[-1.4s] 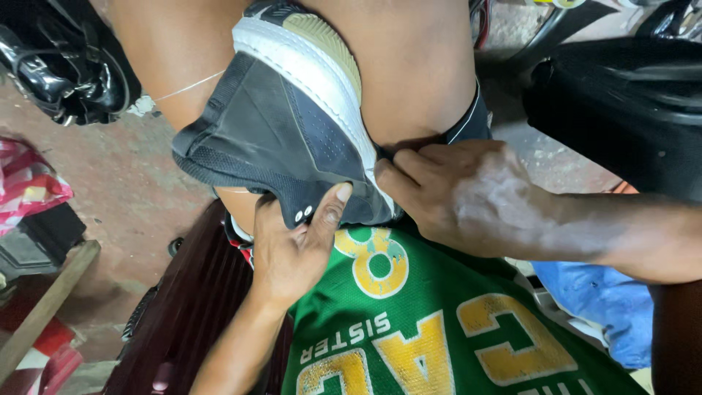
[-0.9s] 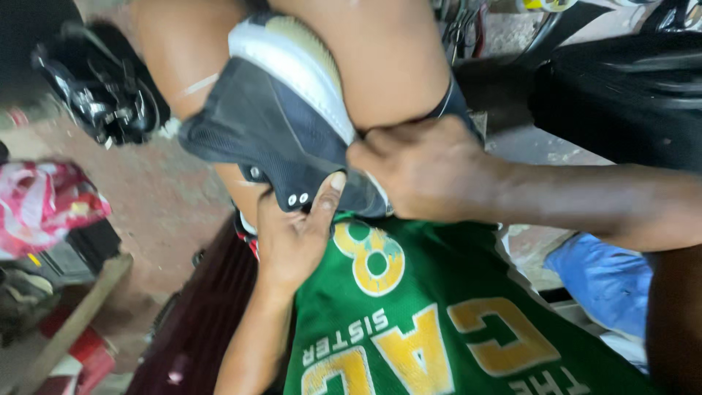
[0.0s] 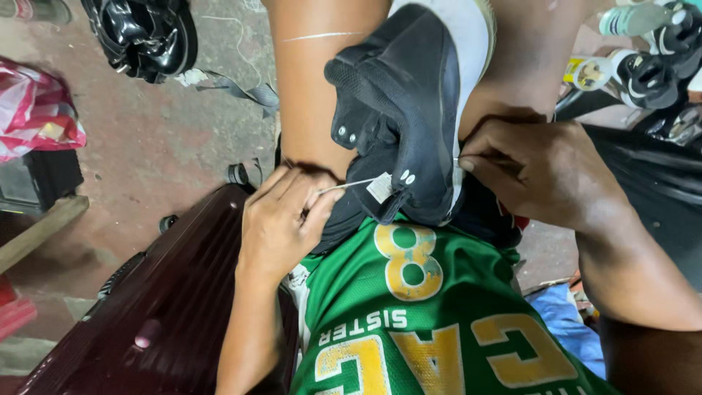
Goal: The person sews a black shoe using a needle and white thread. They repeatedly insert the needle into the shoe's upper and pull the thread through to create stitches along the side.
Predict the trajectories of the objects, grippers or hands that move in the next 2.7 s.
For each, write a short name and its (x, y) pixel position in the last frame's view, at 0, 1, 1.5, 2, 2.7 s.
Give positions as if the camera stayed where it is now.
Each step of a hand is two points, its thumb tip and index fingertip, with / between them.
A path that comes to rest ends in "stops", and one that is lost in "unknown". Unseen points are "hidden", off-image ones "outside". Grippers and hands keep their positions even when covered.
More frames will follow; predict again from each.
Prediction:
black sneaker with white sole: (415, 110) (377, 111) (381, 112) (383, 108) (389, 90)
white thread: (349, 184) (297, 48) (302, 45) (476, 173) (471, 168)
sewing needle (awl): hidden hidden hidden (472, 155) (466, 171)
left hand: (336, 192)/(326, 180) (371, 189)/(370, 154) (382, 187)/(385, 170) (380, 180)/(384, 157) (458, 190)/(468, 172)
right hand: (469, 164)/(473, 157) (465, 176)/(461, 169) (463, 171)/(471, 167) (503, 160)/(564, 157) (465, 228)/(492, 187)

